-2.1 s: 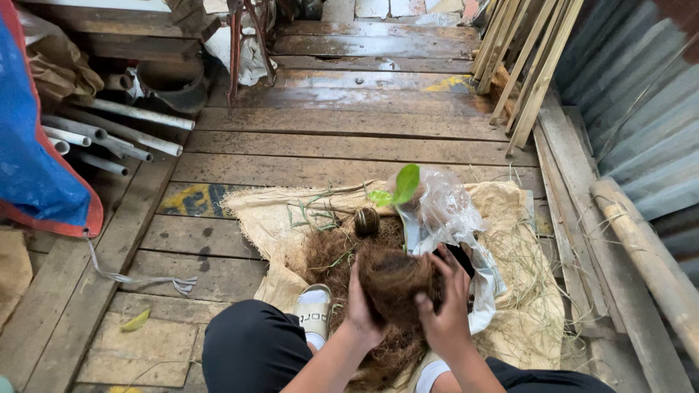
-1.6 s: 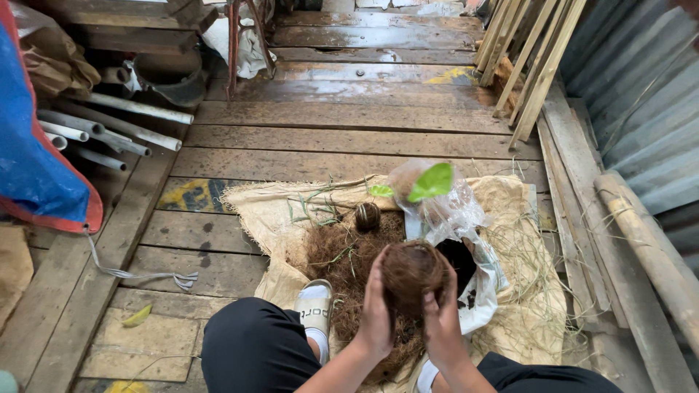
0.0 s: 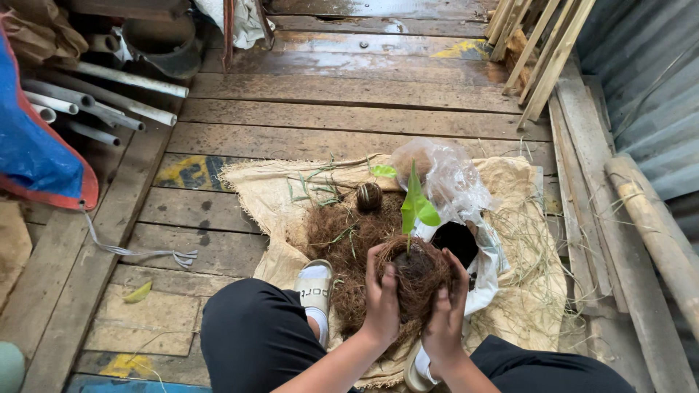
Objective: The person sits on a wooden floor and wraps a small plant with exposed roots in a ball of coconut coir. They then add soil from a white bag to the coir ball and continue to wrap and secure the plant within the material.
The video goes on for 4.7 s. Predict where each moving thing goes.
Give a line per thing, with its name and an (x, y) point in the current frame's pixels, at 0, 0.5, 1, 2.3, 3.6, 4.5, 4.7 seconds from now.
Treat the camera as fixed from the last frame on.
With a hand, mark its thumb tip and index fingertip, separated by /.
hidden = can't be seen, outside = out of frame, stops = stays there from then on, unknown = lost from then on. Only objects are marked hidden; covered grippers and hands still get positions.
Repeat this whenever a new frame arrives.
coir ball with green seedling: (415, 273) (423, 280) (425, 286) (421, 286) (415, 300) (405, 276) (418, 276)
left hand: (386, 268)/(393, 247) (397, 275)/(409, 246) (401, 279)/(415, 261) (405, 273)/(413, 245) (421, 317)/(430, 263) (381, 262)/(400, 251) (390, 274)/(416, 249)
right hand: (447, 287)/(447, 257) (459, 285)/(448, 256) (461, 286)/(444, 253) (453, 277)/(429, 248) (440, 283)/(450, 223) (448, 303)/(434, 245) (422, 308)/(441, 246)

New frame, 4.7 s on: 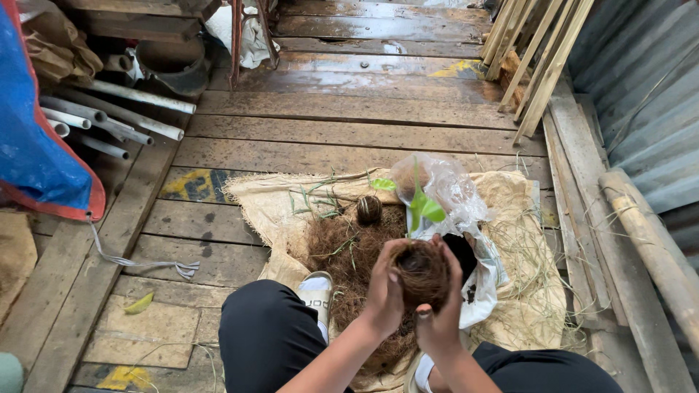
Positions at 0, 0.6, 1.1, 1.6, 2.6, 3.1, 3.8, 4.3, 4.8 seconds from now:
coir ball with green seedling: (421, 275) (436, 274) (437, 282) (452, 268) (421, 276) (427, 273) (422, 260) (416, 259) (424, 264)
left hand: (394, 272)/(419, 251) (376, 262)/(392, 218) (383, 254)/(410, 227) (408, 281)/(414, 237) (374, 253)/(415, 241) (387, 274)/(417, 243) (397, 247)/(388, 234) (384, 246)/(393, 225) (399, 246)/(403, 234)
right hand: (425, 305)/(443, 247) (435, 286)/(448, 250) (428, 297)/(443, 257) (448, 272)/(470, 245) (413, 290)/(431, 251) (428, 283)/(438, 246) (421, 272)/(444, 234) (441, 257)/(434, 236) (441, 261)/(448, 242)

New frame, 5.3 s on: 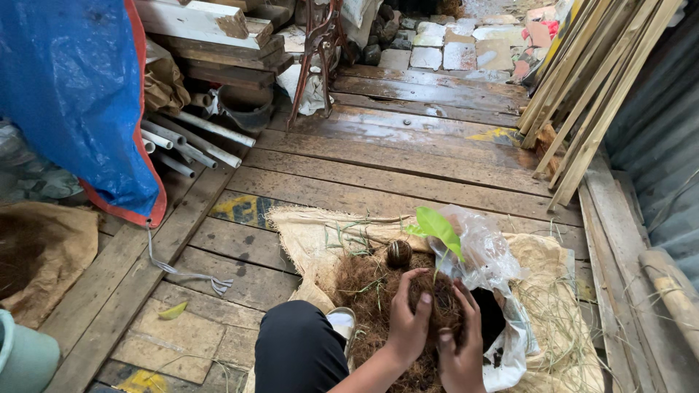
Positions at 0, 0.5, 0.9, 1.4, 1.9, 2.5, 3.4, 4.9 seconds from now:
coir ball with green seedling: (437, 303) (463, 309) (473, 310) (455, 315) (452, 315) (459, 315) (453, 316) (442, 324)
left hand: (426, 293)/(431, 281) (430, 313)/(450, 279) (443, 315)/(461, 280) (407, 283)/(440, 274) (415, 286)/(444, 285) (419, 293)/(446, 282) (459, 328)/(449, 291) (415, 303)/(425, 283)
right hand: (447, 328)/(457, 289) (446, 318)/(478, 291) (472, 312)/(489, 291) (452, 323)/(466, 299) (457, 318)/(467, 296) (472, 312)/(473, 298) (467, 321)/(464, 304) (456, 324)/(458, 317)

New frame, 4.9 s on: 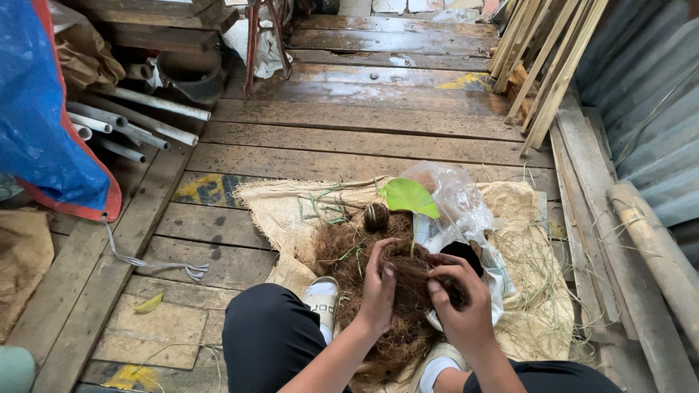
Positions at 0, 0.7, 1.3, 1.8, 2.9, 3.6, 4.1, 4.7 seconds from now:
coir ball with green seedling: (417, 284) (411, 275) (409, 278) (406, 275) (410, 278) (406, 272) (438, 278) (415, 288)
left hand: (388, 266)/(399, 244) (405, 287)/(394, 249) (411, 291)/(390, 246) (419, 292)/(390, 250) (430, 294)/(405, 253) (405, 272)/(401, 253) (390, 257)/(417, 241) (393, 241)/(438, 257)
right hand: (431, 282)/(433, 274) (435, 278)/(447, 266) (444, 287)/(447, 267) (452, 285)/(448, 273) (440, 281)/(435, 273) (442, 287)/(426, 258) (465, 277)/(462, 259) (449, 283)/(440, 255)

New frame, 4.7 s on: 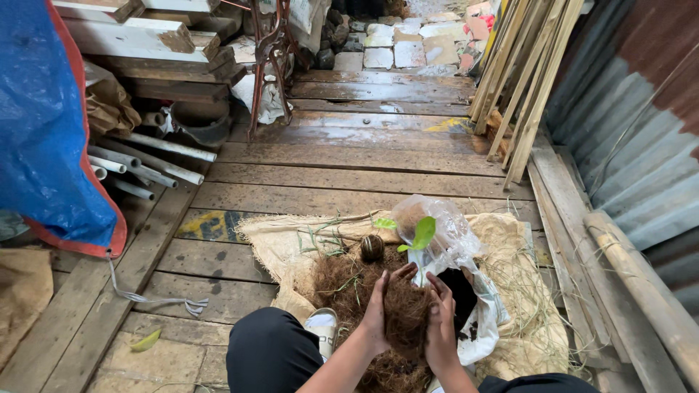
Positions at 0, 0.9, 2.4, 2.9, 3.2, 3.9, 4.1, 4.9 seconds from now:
coir ball with green seedling: (406, 313) (403, 301) (399, 298) (423, 294) (414, 303) (405, 299) (410, 302) (418, 309)
left hand: (384, 268)/(427, 283) (368, 275)/(396, 279) (362, 271)/(394, 271) (379, 287)/(400, 261) (369, 279)/(397, 268) (369, 291)/(389, 269) (373, 301)/(391, 269) (388, 295)/(401, 270)
right hand: (437, 306)/(429, 282) (431, 309)/(420, 283) (463, 293)/(445, 275) (434, 296)/(445, 276) (435, 308)/(435, 282) (435, 306)/(430, 282) (433, 310)/(434, 287) (415, 323)/(434, 295)

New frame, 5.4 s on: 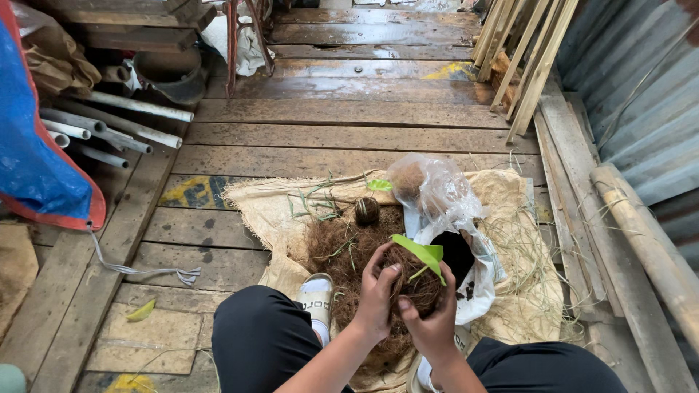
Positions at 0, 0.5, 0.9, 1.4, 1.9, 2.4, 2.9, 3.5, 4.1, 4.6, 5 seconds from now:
coir ball with green seedling: (413, 281) (423, 272) (421, 269) (412, 283) (412, 290) (408, 294) (406, 290) (411, 292) (413, 295) (405, 287) (404, 281)
left hand: (397, 268)/(399, 245) (375, 260)/(374, 241) (405, 289)/(403, 251) (402, 289)/(405, 259) (405, 300)/(411, 277) (403, 297)/(405, 270) (397, 286)/(411, 261) (391, 279)/(412, 266) (409, 279)/(415, 267) (382, 258)/(410, 258) (379, 254)/(408, 257)
right hand: (404, 303)/(433, 261) (413, 282)/(438, 251) (417, 284)/(434, 249) (442, 282)/(440, 256) (439, 291)/(423, 259) (436, 295)/(410, 267) (436, 288)/(434, 251) (420, 280)/(417, 260) (439, 282)/(420, 269) (496, 272)/(480, 250) (553, 237)/(541, 234)

